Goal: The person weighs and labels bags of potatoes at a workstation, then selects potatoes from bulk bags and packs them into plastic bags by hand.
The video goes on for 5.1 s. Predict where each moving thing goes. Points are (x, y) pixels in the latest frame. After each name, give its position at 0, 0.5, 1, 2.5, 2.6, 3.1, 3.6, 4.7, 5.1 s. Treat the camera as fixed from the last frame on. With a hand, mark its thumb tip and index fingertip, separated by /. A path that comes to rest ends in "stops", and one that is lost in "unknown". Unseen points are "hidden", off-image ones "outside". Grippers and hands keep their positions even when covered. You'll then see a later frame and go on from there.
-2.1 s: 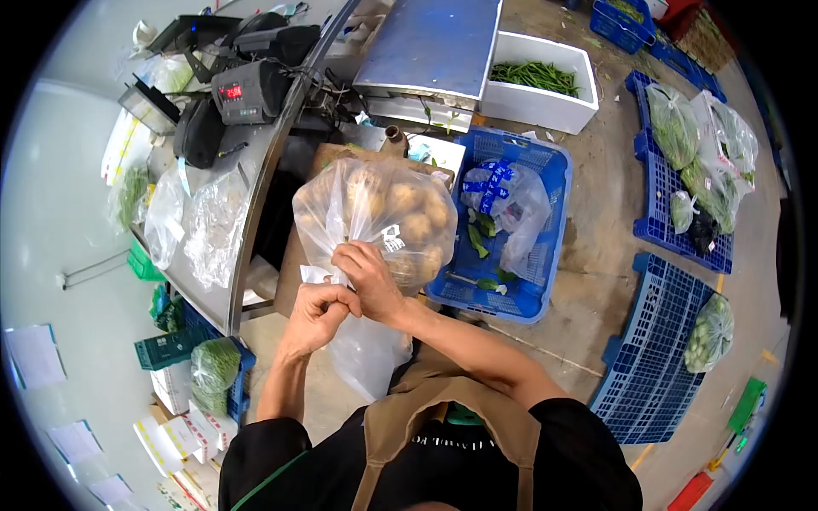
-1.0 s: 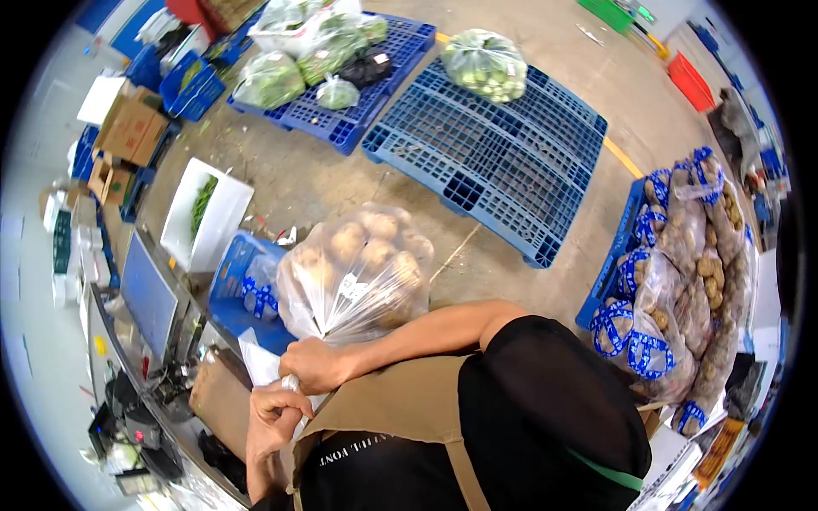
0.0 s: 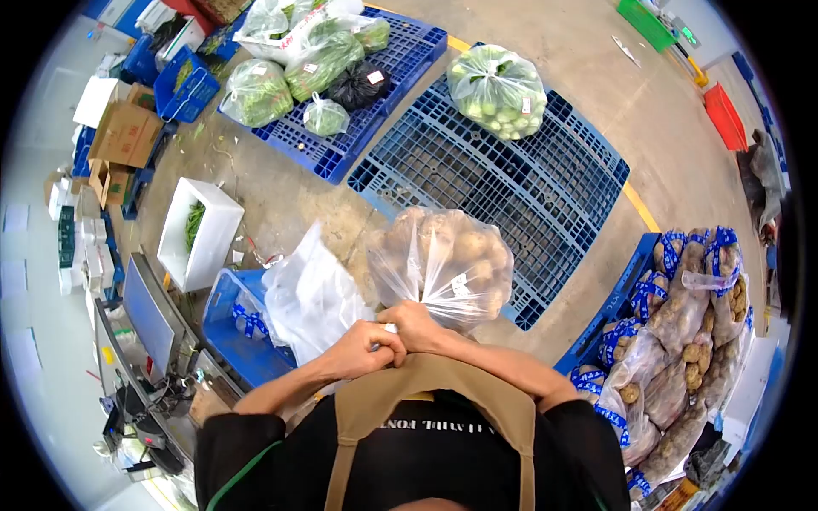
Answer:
clear bag of potatoes with label: (441, 266) (433, 226) (417, 161) (421, 160) (421, 157) (424, 153) (473, 80) (492, 62) (492, 62)
translucent plastic bag: (313, 298) (305, 235) (366, 138) (407, 139) (408, 133) (430, 125) (471, 27) (462, 2) (513, 22)
clear bag of pale green vegetables: (496, 91) (496, 91) (496, 85) (389, 30) stops
left hand: (390, 355)/(399, 362) (389, 270)/(399, 279) (432, 138)/(437, 142) (442, 122)/(447, 125) (442, 116)/(447, 119) (451, 111)/(455, 113) (491, 26)/(495, 28) outside (475, 30)/(452, 57)
right hand: (384, 338)/(377, 322) (387, 269)/(376, 259) (483, 72)/(492, 54) outside (384, 3)/(381, 5) (452, 136)/(431, 128) (481, 56)/(479, 52) (467, 2)/(465, 6) (468, 18)/(477, 20)

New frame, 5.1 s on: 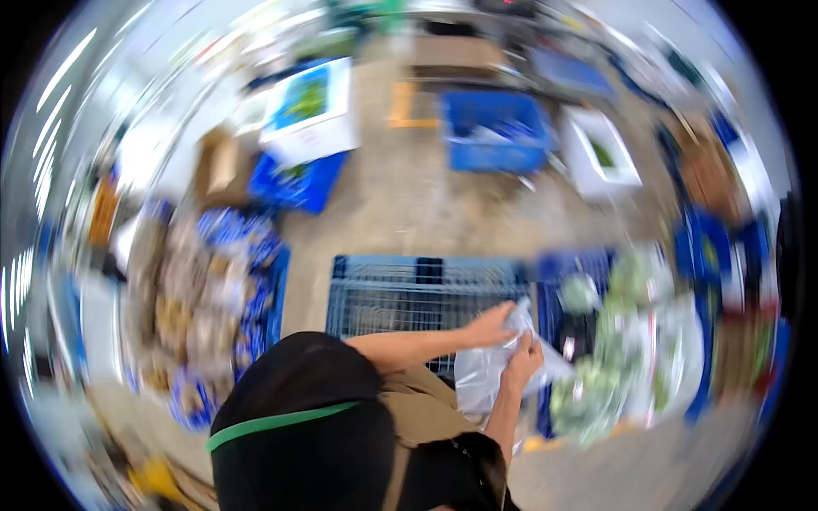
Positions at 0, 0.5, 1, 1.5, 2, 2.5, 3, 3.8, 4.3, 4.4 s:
translucent plastic bag: (498, 370) (332, 314) (286, 311) (233, 316) (201, 300) (174, 320) (175, 341) (165, 343) (158, 352) (154, 355)
left hand: (516, 334)/(514, 305) (290, 323)/(288, 323) (242, 357)/(250, 350) (191, 337)/(193, 336) (169, 345)/(172, 340) (171, 367)/(171, 359) (187, 373)/(185, 365) (174, 376)/(176, 369) (165, 379)/(168, 375) (161, 377)/(165, 375)
right hand: (525, 333)/(520, 339) (352, 247)/(361, 261) (319, 213)/(323, 211) (264, 283)/(252, 277) (222, 253)/(218, 254) (165, 286)/(163, 283) (149, 361)/(143, 362) (149, 347)/(157, 359) (159, 369)/(155, 369) (167, 369)/(163, 370)

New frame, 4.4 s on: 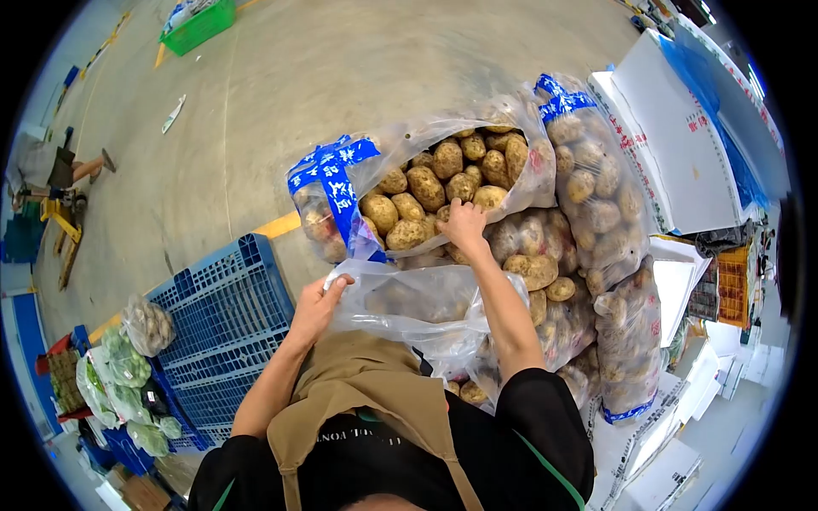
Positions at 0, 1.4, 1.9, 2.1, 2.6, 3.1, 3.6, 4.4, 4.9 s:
translucent plastic bag: (415, 307) (406, 323) (421, 319) (405, 315) (412, 320) (406, 320) (426, 316) (433, 311) (422, 316)
brown potato: (406, 234) (408, 229) (403, 323) hidden hidden hidden hidden hidden hidden
brown potato: hidden hidden hidden (404, 208) (429, 233) hidden hidden hidden hidden
round yellow potato: (380, 212) (380, 212) (380, 212) (380, 212) (380, 212) (380, 207) (410, 330) hidden hidden
left hand: (343, 280)/(350, 281) (331, 281)/(352, 286) (337, 265)/(370, 273) (334, 269)/(369, 278) (325, 264)/(362, 269) (323, 265)/(366, 270) (324, 261)/(370, 263) stops
right hand: (441, 224)/(457, 208) (405, 240)/(413, 209) (413, 325)/(409, 298) (407, 221)/(414, 197) (444, 250)/(439, 225) (376, 217)/(394, 195) (419, 332)/(409, 304) (432, 328)/(426, 288) (428, 197)/(441, 175)

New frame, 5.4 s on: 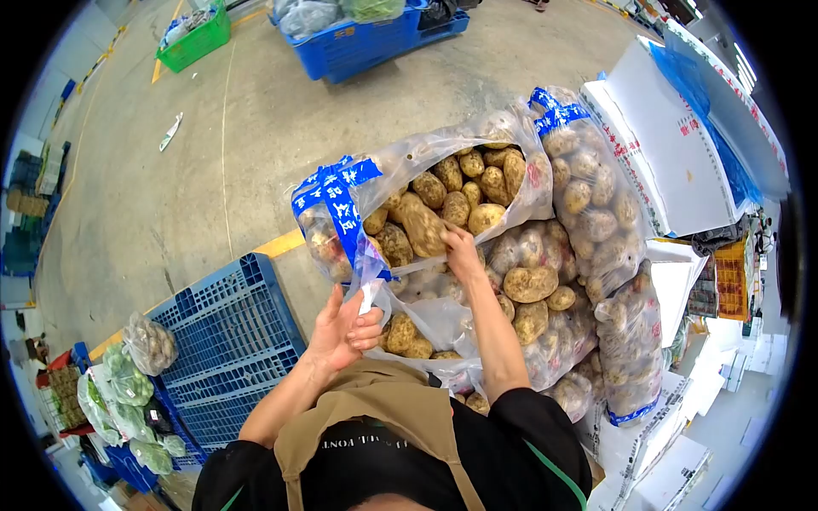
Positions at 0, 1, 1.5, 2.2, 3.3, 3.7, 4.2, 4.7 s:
translucent plastic bag: (428, 335) (428, 345) (445, 358) (397, 333) (438, 330) (446, 326) (450, 325) (455, 325)
pale yellow potato: (486, 218) (486, 218) (486, 218) (486, 218) (481, 217) (479, 217) (471, 219) (442, 325)
left hand: (334, 282)/(377, 284) (326, 306)/(380, 304) (325, 301)/(386, 318) (298, 292)/(356, 296) (331, 284)/(385, 292) (343, 273)/(389, 286) (346, 272)/(390, 282) (354, 271)/(398, 279)
right hand: (442, 232)/(435, 220) (434, 232)/(440, 201) (502, 348)/(504, 346) (395, 231)/(409, 214) (481, 220)/(481, 205) (478, 224)/(483, 199) (469, 237)/(472, 205) (445, 345)/(438, 318)

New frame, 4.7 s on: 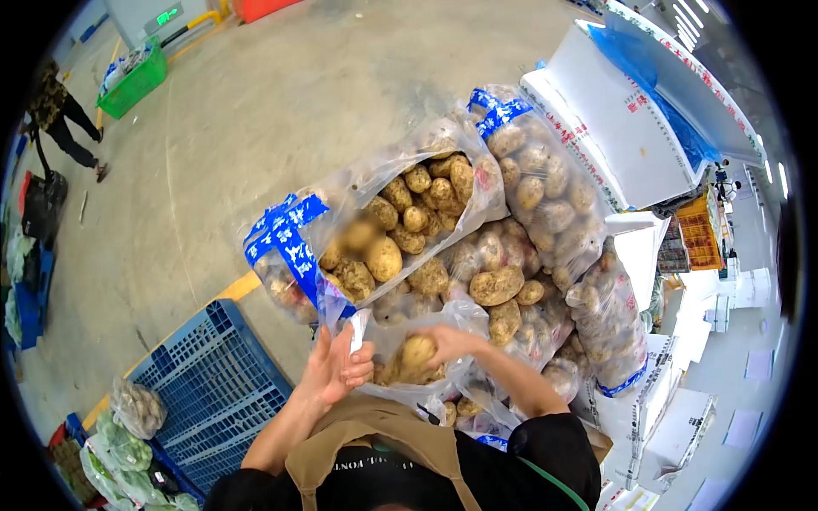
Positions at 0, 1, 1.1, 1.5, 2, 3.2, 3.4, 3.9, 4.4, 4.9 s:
translucent plastic bag: (428, 358) (425, 349) (425, 348) (430, 352) (424, 353) (425, 350) (427, 348) (416, 346) (420, 352) (423, 356)
oval yellow potato: hidden (437, 198) (437, 219) (437, 355) hidden hidden hidden hidden hidden hidden
oval potato: hidden hidden hidden hidden (414, 217) (428, 312) hidden hidden hidden hidden
left hand: (319, 325)/(363, 322) (334, 328)/(375, 325) (334, 324)/(375, 322) (342, 325)/(385, 323) (334, 329)/(377, 326) (339, 317)/(381, 318) (340, 320)/(382, 321) (334, 321)/(375, 323) (335, 322)/(378, 324) (340, 317)/(381, 319)
right hand: (423, 368)/(411, 343) (441, 211)/(440, 180) (434, 238)/(436, 201) (417, 252)/(420, 226) (426, 252)/(432, 228) (434, 318)/(423, 295) (413, 241)/(417, 226) (428, 198)/(428, 186) (409, 231)/(419, 201) (421, 348)/(401, 324)

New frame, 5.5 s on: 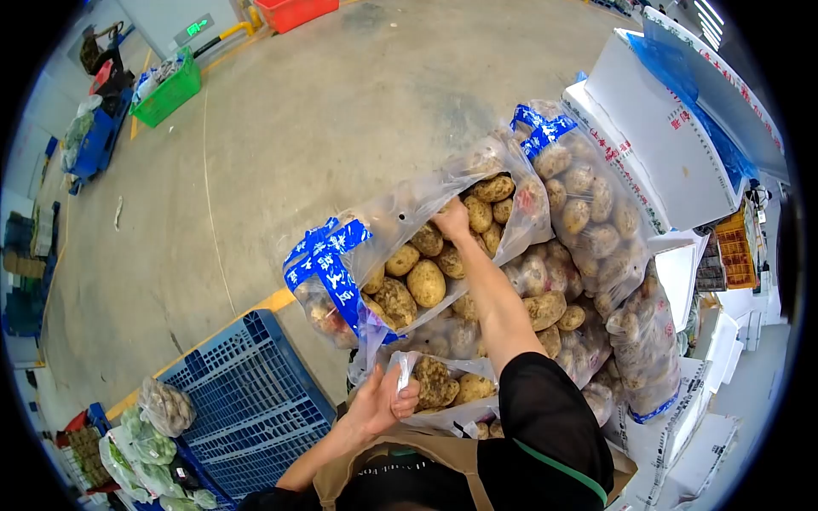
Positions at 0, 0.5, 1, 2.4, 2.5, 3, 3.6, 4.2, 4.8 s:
translucent plastic bag: (447, 386) (458, 384) (453, 384) (434, 395) (430, 392) (449, 402) (435, 395) (440, 390) (446, 398)
left hand: (374, 362)/(417, 358) (385, 354)/(424, 352) (378, 360)/(419, 353) (375, 370)/(413, 365) (372, 371)/(410, 367) (372, 367)/(411, 363) (366, 372)/(402, 369) stops
right hand: (427, 212)/(446, 192) (451, 315)/(452, 285) (446, 276)/(443, 252) (358, 265)/(371, 253) (354, 258)/(370, 252) (449, 377)/(424, 339) (398, 277)/(397, 239) (380, 252)/(386, 219) (453, 398)/(441, 361)

